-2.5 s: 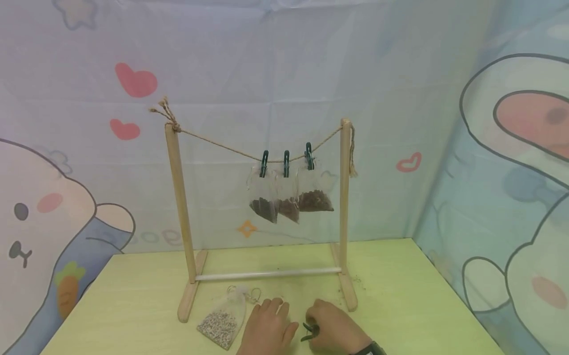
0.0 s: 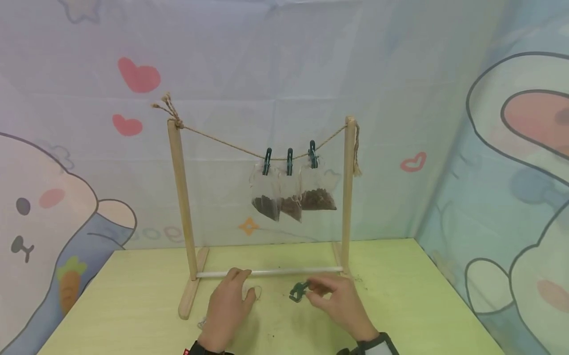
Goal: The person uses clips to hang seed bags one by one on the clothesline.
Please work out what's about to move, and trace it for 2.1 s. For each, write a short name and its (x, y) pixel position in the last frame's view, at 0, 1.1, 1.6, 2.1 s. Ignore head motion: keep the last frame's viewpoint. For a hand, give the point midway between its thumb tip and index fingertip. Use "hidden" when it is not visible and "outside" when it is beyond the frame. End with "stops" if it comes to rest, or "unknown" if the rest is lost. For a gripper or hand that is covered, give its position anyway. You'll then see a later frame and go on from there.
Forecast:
dark green clip: (299, 292) (301, 290) (298, 254) (281, 187)
mesh bag of pale seeds: hidden (230, 320) (242, 306) (240, 255)
left hand: (263, 274) (250, 284) (253, 274) (249, 225)
right hand: (311, 279) (315, 277) (316, 246) (298, 185)

